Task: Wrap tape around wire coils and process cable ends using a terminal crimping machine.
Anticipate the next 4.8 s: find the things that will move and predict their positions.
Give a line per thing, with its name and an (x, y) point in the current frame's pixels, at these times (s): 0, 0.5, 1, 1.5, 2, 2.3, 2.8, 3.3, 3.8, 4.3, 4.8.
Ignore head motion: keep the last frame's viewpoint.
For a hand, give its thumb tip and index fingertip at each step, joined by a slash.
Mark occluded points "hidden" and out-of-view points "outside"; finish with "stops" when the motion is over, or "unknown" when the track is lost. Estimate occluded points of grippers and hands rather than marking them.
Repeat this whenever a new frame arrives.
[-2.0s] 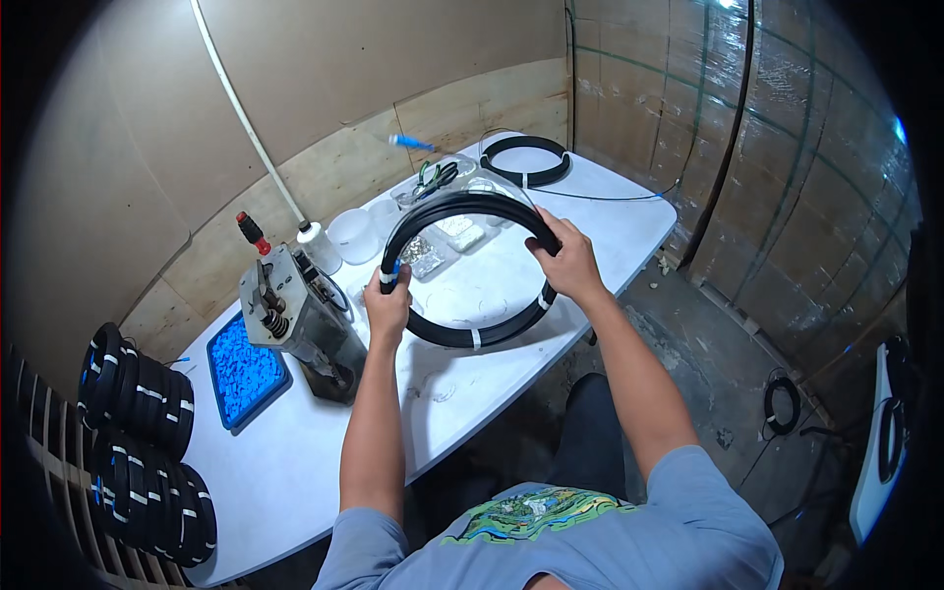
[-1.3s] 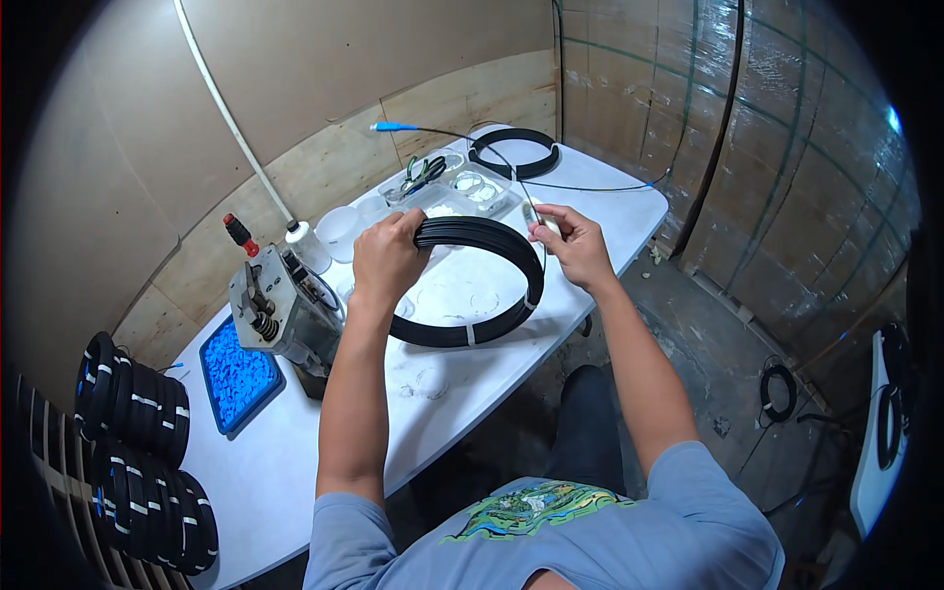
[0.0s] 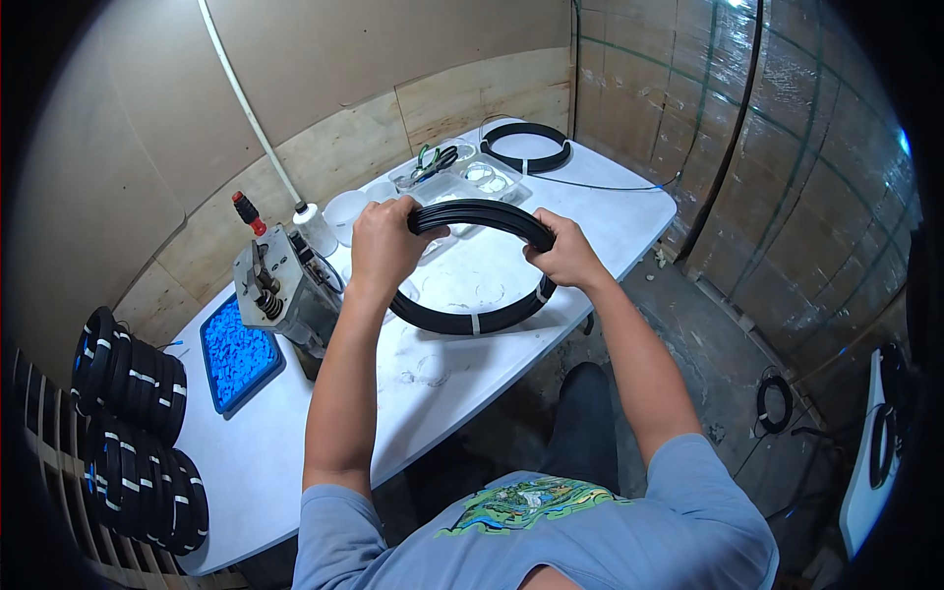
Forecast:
black cable coil with white tape bands: (469, 267) (465, 268) (468, 266) (465, 265) (467, 266) (486, 262) (489, 260) (488, 262) (490, 261) (500, 258) (502, 260)
left hand: (443, 235)/(414, 220) (433, 239)/(420, 225) (444, 234)/(427, 226) (438, 239)/(421, 228) (443, 233)/(423, 227) (447, 249)/(430, 244) (457, 232)/(437, 225) (449, 237)/(456, 206) (450, 231)/(447, 210) (432, 267)/(428, 243) (454, 245)/(437, 233)
right hand: (526, 252)/(531, 242) (521, 248)/(524, 235) (500, 229)/(499, 205) (499, 225)/(499, 206) (499, 224)/(494, 206) (500, 210)/(484, 190) (503, 211)/(480, 198) (503, 215)/(477, 201) (495, 217)/(477, 195) (504, 209)/(491, 188) (509, 221)/(501, 204)

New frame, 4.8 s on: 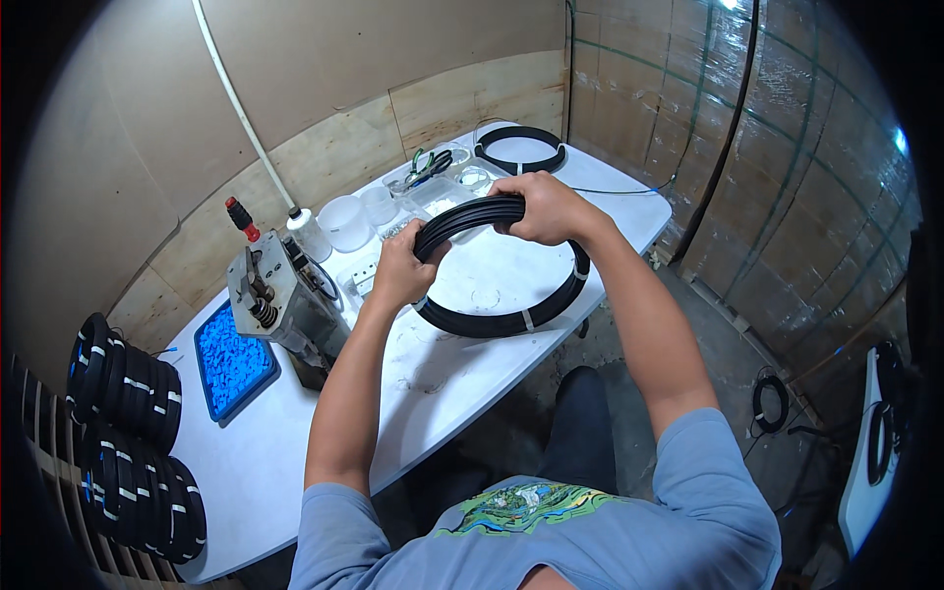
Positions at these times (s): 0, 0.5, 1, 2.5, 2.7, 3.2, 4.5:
left hand: (449, 250)/(432, 238) (430, 280)/(429, 243) (436, 255)/(426, 228) (441, 245)/(438, 226) (452, 243)/(440, 231) (452, 248)/(438, 232) (481, 207)/(462, 190)
right hand: (506, 227)/(497, 209) (510, 219)/(498, 202) (505, 223)/(498, 206) (498, 228)/(493, 206) (501, 227)/(493, 203) (501, 228)/(489, 208) (513, 192)/(479, 149)

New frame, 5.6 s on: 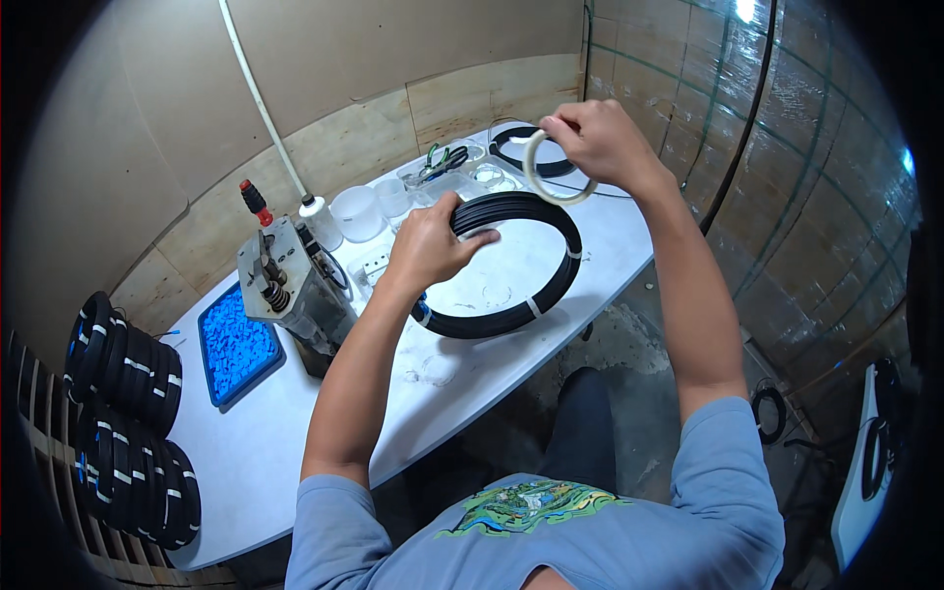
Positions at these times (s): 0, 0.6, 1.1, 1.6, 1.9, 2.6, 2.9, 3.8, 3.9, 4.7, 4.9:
roll of white tape: (559, 167) (528, 216) (533, 234) (526, 243) (525, 241) (522, 236) (519, 244) (524, 246) (521, 246) (521, 276) (507, 262)
left hand: (485, 224)/(456, 217) (491, 229)/(482, 184) (502, 225)/(495, 199) (504, 227)/(495, 202) (498, 226)/(485, 202) (493, 227)/(494, 191) (493, 224)/(491, 197) (494, 224)/(495, 183) (491, 223)/(493, 184) (485, 232)/(487, 206) (496, 236)/(486, 207)
right hand: (548, 122)/(557, 131) (516, 176)/(519, 162) (524, 194)/(522, 183) (522, 241)/(519, 196) (520, 239)/(518, 204) (520, 237)/(514, 195) (517, 248)/(517, 202) (520, 246)/(516, 202) (518, 246)/(517, 201) (503, 263)/(505, 249) (498, 264)/(497, 242)

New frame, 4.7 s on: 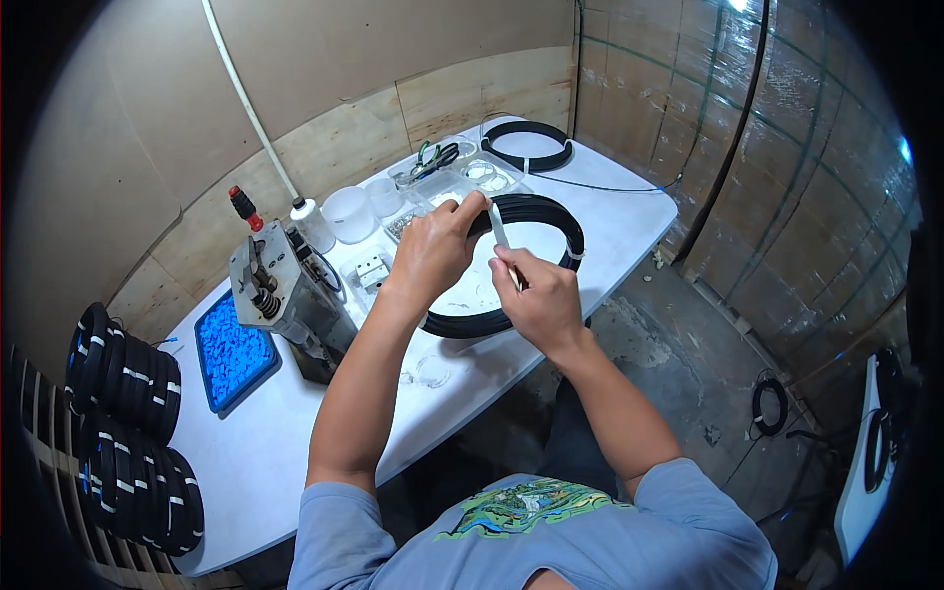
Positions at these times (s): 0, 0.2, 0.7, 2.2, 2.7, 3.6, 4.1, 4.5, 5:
roll of white tape: (515, 276) (501, 261) (482, 246) (497, 257) (520, 259) (527, 281) (525, 275) (523, 275) (513, 262)
left hand: (477, 231)/(478, 205) (488, 235)/(478, 206) (477, 227)/(453, 208) (473, 220)/(445, 205) (486, 226)/(467, 197) (492, 228)/(475, 212) (489, 226)/(471, 211) (485, 223)/(464, 208) (480, 216)/(458, 206)
right hand: (496, 263)/(498, 248) (491, 263)/(490, 241) (529, 215)/(528, 211) (516, 309)/(505, 293) (493, 230)/(503, 229) (511, 235)/(507, 253) (508, 227)/(508, 254) (502, 229)/(500, 250) (496, 262)/(500, 257)

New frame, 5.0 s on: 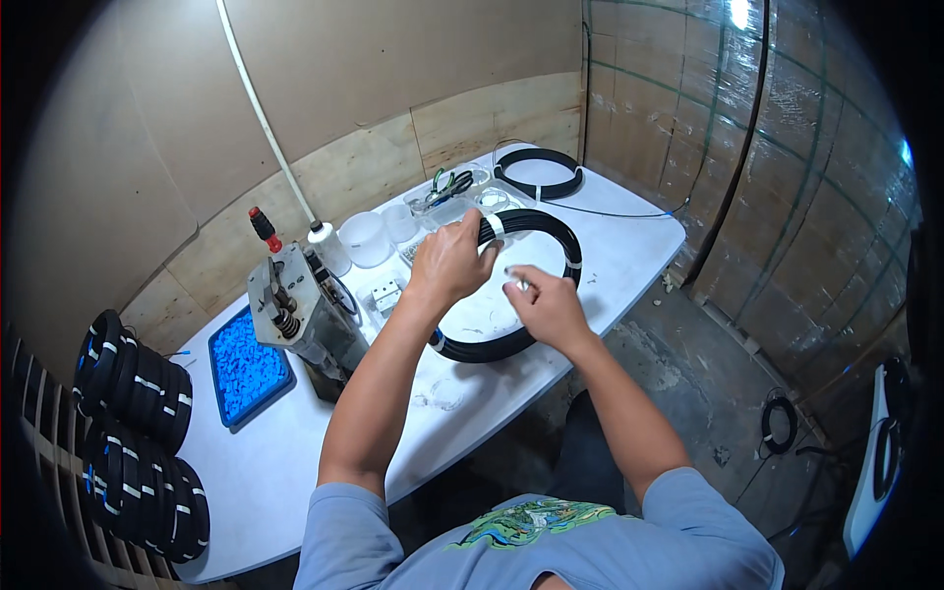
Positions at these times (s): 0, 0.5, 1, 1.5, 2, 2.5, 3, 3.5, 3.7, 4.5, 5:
black cable coil with white tape bands: (501, 285) (492, 283) (503, 287) (496, 292) (501, 286) (496, 284) (488, 291) (487, 291) (486, 292) (482, 292) (472, 290)
roll of white tape: (524, 288) (532, 252) (525, 271) (578, 196) (503, 187) (499, 200) stops
left hand: (492, 243)/(471, 233) (491, 237)/(460, 233) (504, 244)/(473, 234) (482, 269)/(455, 244) (485, 302)/(449, 270) (459, 281)/(441, 255) (450, 256)/(432, 252) (448, 267)/(425, 267) (433, 278)/(417, 278) (423, 299)/(419, 291) (414, 290)/(406, 298)
right hand: (507, 288)/(511, 282) (518, 266)/(527, 250) (511, 283)/(521, 235) (569, 222)/(567, 199) (502, 211)/(498, 199) (541, 210)/(519, 213) (530, 255)/(532, 231) (534, 251)/(536, 231) (535, 251)/(537, 231) (541, 254)/(540, 230) (531, 254)/(539, 231)

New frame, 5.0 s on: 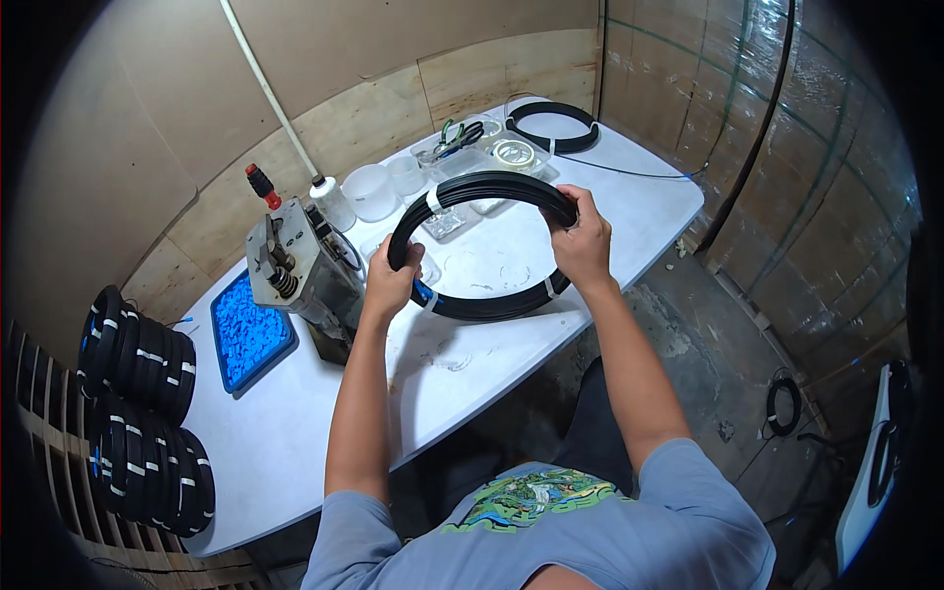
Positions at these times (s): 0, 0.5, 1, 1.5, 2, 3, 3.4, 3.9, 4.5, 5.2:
black cable coil with white tape bands: (484, 245) (487, 243) (499, 239) (503, 242) (501, 243) (497, 244) stops
left hand: (422, 245)/(413, 253) (429, 238)/(418, 242) (428, 257)/(426, 237) (443, 240)/(434, 234) (443, 236)/(429, 235) (437, 241)/(422, 244) (438, 269)/(422, 247) (435, 266)/(424, 253) (442, 226)/(430, 225) (444, 219)/(429, 217)
right hand: (547, 208)/(557, 184) (543, 204)/(546, 175) (555, 196)/(541, 165) (560, 201)/(548, 169) (556, 200)/(543, 168) (547, 203)/(533, 170) (550, 202)/(536, 168) (552, 202)/(536, 168) (550, 204)/(534, 170) (532, 210)/(520, 182)

